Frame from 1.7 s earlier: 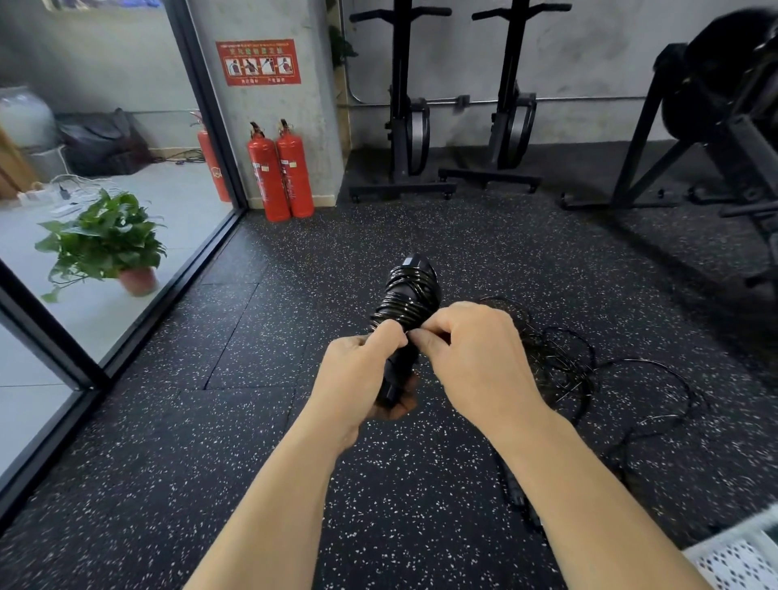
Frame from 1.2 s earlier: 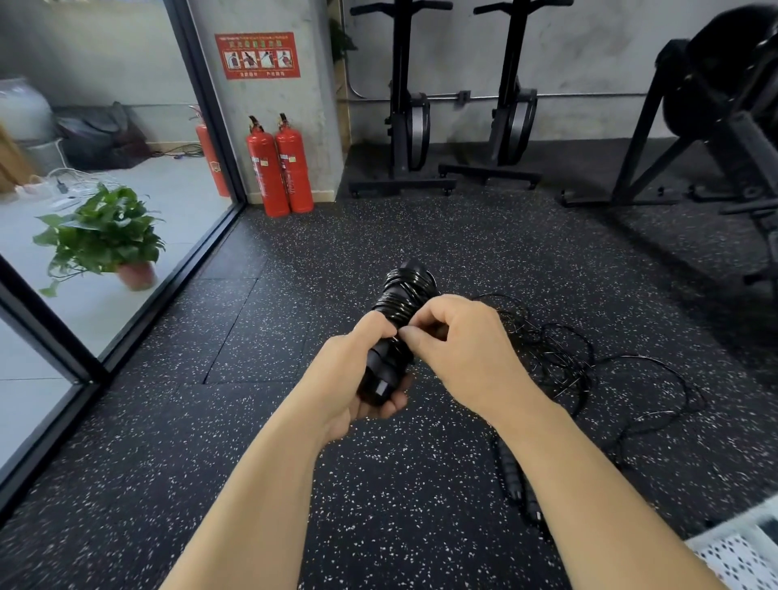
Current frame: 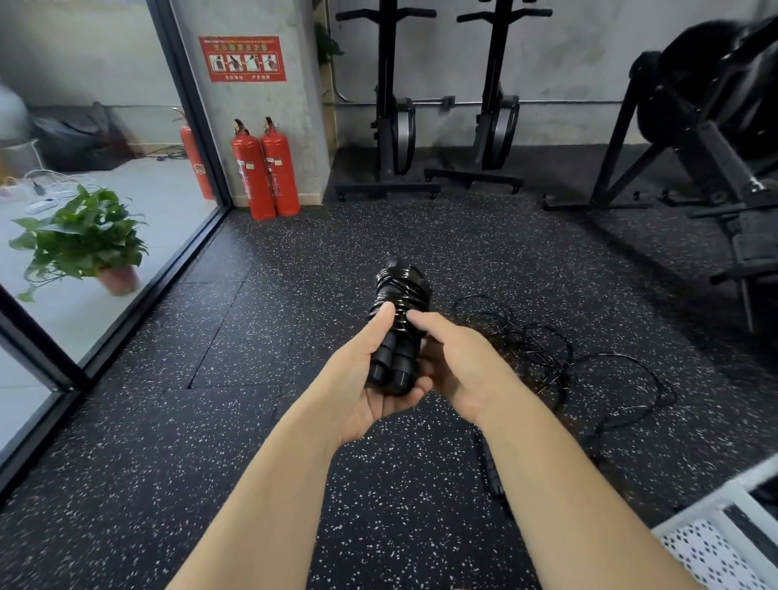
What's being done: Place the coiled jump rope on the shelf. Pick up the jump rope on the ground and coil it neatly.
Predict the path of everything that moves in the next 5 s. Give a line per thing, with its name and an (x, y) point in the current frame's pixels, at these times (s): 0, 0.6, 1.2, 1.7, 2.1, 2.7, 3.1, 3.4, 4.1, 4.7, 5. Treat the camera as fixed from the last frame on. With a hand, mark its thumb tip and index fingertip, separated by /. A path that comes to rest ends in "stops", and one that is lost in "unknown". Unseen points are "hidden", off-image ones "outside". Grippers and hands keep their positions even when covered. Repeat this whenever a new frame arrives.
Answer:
coiled black jump rope: (399, 326) (575, 381) outside outside outside outside outside outside outside hidden hidden
black jump rope with foam handles: (490, 468) (490, 468) (490, 468) (490, 468) (490, 468) (490, 468) (490, 468) (490, 468) (490, 468) (490, 468) (489, 507)
left hand: (399, 304)/(433, 347) (588, 390)/(615, 402) outside outside outside outside outside (763, 494)/(748, 409) (546, 401)/(550, 376) (491, 436)/(493, 418) (517, 460)/(495, 421)
right hand: (401, 315)/(397, 330) (622, 389)/(598, 418) outside outside outside outside outside outside (607, 391)/(600, 416) (544, 422)/(540, 436) (546, 440)/(538, 446)

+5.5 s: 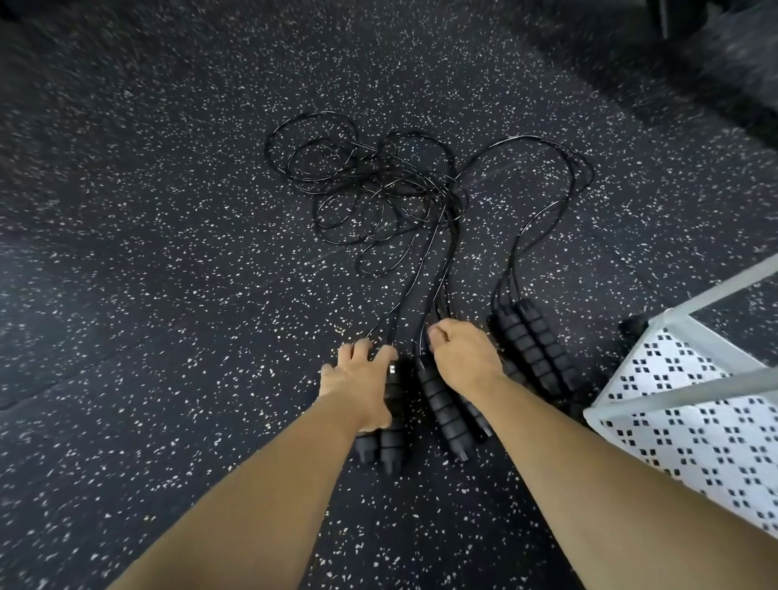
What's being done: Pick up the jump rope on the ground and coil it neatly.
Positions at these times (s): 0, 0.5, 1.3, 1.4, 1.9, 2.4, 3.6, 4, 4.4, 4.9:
black jump rope with foam handles: (382, 414) (357, 405) (352, 395) (353, 396) (141, 433) hidden hidden hidden hidden hidden
left hand: (384, 415)/(391, 350) (383, 409)/(368, 337) (394, 396)/(343, 353) (383, 395)/(348, 358) (187, 442)/(165, 442) unknown
right hand: (438, 326)/(431, 341) (434, 331)/(427, 347) (419, 338)/(413, 350) (420, 338)/(414, 350) (329, 345)/(330, 374) unknown

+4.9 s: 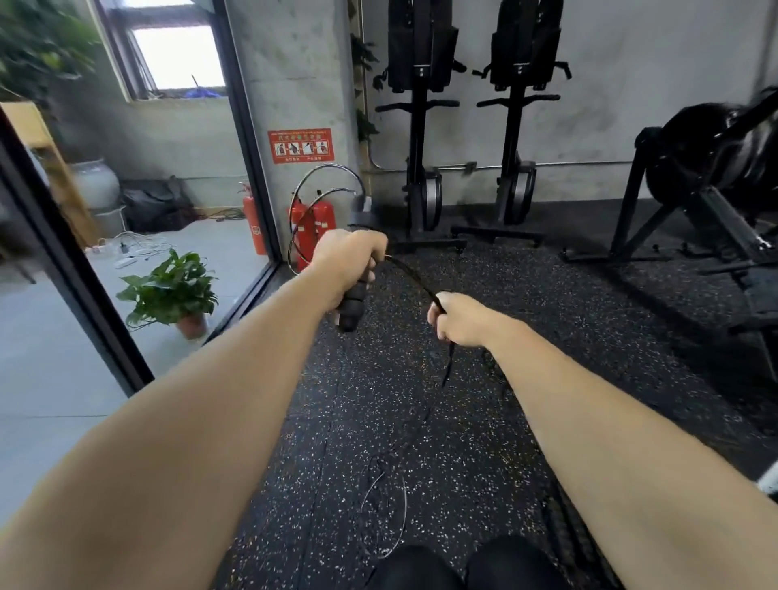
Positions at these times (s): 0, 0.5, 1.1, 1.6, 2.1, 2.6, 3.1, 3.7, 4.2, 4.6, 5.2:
black jump rope with foam handles: (356, 265) (296, 286) (384, 298) (321, 256) (390, 265) (393, 292) (389, 301) (345, 322) (325, 319) (317, 313) (323, 331)
left hand: (382, 260)/(376, 261) (317, 277)/(313, 271) (413, 291)/(414, 289) (350, 250)/(343, 244) (433, 268)/(407, 252) (416, 291)/(411, 291) (413, 297)/(404, 297) (368, 316)/(363, 314) (346, 306)/(340, 302) (341, 302)/(335, 297) (348, 323)/(347, 318)
right hand: (442, 320)/(434, 326) (483, 338)/(474, 342) (417, 289)/(411, 292) (439, 308)/(436, 314) (422, 310)/(424, 316) (426, 316)/(432, 325) (428, 330)/(435, 337) (418, 328)/(412, 330) (432, 318)/(411, 326) (389, 295)/(391, 325) (397, 299)/(424, 327)

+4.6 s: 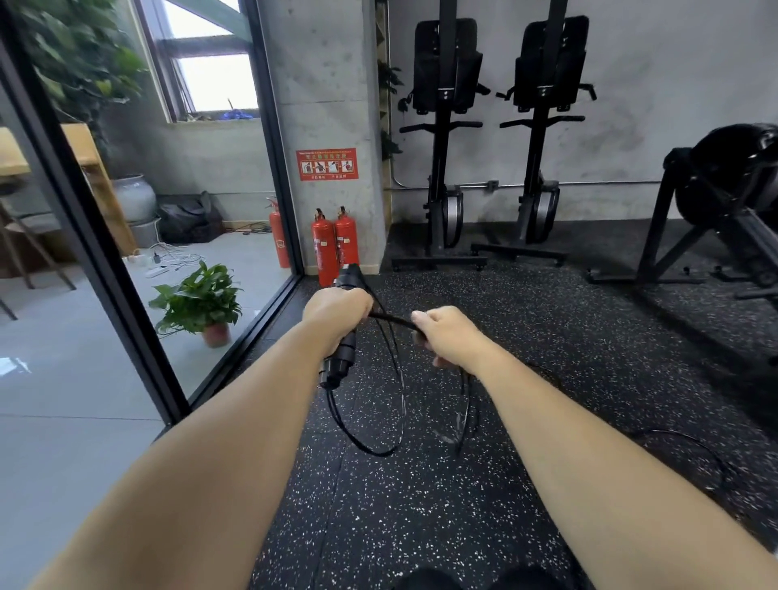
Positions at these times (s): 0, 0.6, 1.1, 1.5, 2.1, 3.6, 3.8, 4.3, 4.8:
black jump rope with foam handles: (342, 328) (347, 347) (341, 322) (344, 338) (381, 343) (348, 349) (331, 353) (358, 358) (397, 340)
left hand: (366, 319)/(360, 314) (372, 340)/(371, 334) (367, 312)/(360, 309) (377, 333)/(368, 326) (401, 338)/(399, 329) (373, 345)/(366, 341) (357, 346)/(349, 343) (383, 354)/(379, 352) (416, 337)/(416, 335)
right hand: (412, 313)/(414, 343) (420, 318)/(447, 346) (431, 345)/(470, 364) (436, 342)/(470, 361) (483, 316)/(471, 341) (470, 319)/(479, 341) (499, 314)/(502, 343) (402, 356)/(390, 348) (412, 346)/(421, 354)

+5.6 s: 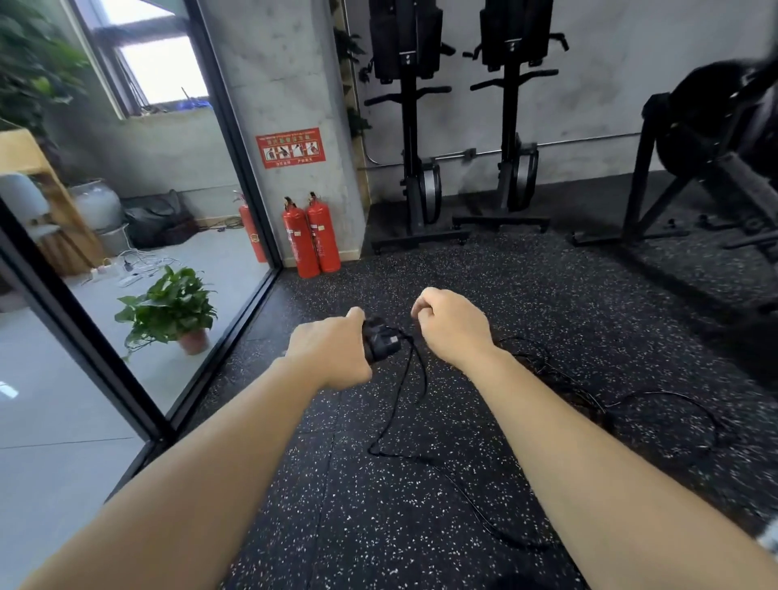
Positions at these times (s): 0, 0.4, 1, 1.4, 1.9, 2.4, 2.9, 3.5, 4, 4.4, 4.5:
black jump rope with foam handles: (365, 344) (349, 386) (347, 426) (378, 407) (324, 371) (260, 374) (327, 393) (319, 349) (296, 389) (291, 388) (294, 378)
left hand: (363, 365)/(358, 332) (358, 408)/(360, 349) (386, 460)/(377, 401) (410, 425)/(400, 395) (366, 381)/(344, 358) (280, 355)/(272, 335) (343, 398)/(331, 375) (345, 359)/(316, 348) (345, 412)/(328, 388) (342, 400)/(327, 366) (344, 382)/(321, 357)
right hand: (428, 305)/(415, 313) (393, 331)/(419, 381) (454, 301)/(475, 360) (390, 364)/(396, 376) (385, 351)/(402, 398) (357, 332)/(372, 363) (313, 283)/(383, 313) (354, 354)/(334, 382) (321, 350)/(314, 371) (325, 342)/(329, 384) (325, 337)/(341, 388)

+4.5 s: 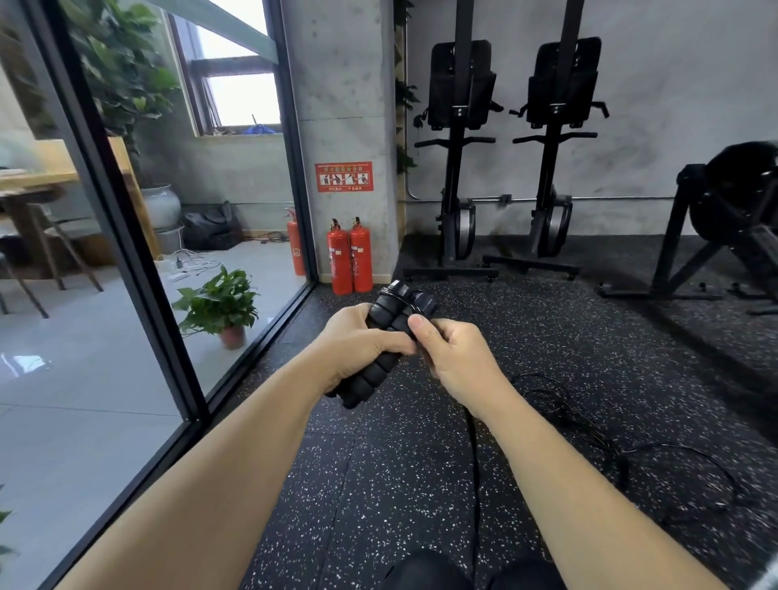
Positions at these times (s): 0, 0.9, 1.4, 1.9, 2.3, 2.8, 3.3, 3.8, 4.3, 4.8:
black jump rope with foam handles: (382, 343) (413, 362) (439, 375) (448, 350) (421, 345) (395, 332) (413, 331) (452, 357) (456, 338) (436, 316)
left hand: (417, 351)/(399, 333) (420, 394)/(413, 343) (426, 416)/(435, 375) (456, 384)/(448, 356) (446, 379)/(432, 351) (429, 345)/(397, 337) (435, 352)/(411, 337) (439, 384)/(435, 344) (454, 380)/(452, 338) (446, 352)/(423, 326)
right hand: (410, 315)/(416, 354) (394, 284)/(453, 309) (425, 285)/(477, 319) (464, 337)/(470, 345) (468, 342)/(463, 368) (454, 331)/(455, 362) (434, 283)/(470, 304) (435, 265)/(481, 297) (446, 313)/(468, 326) (475, 332)/(469, 354)

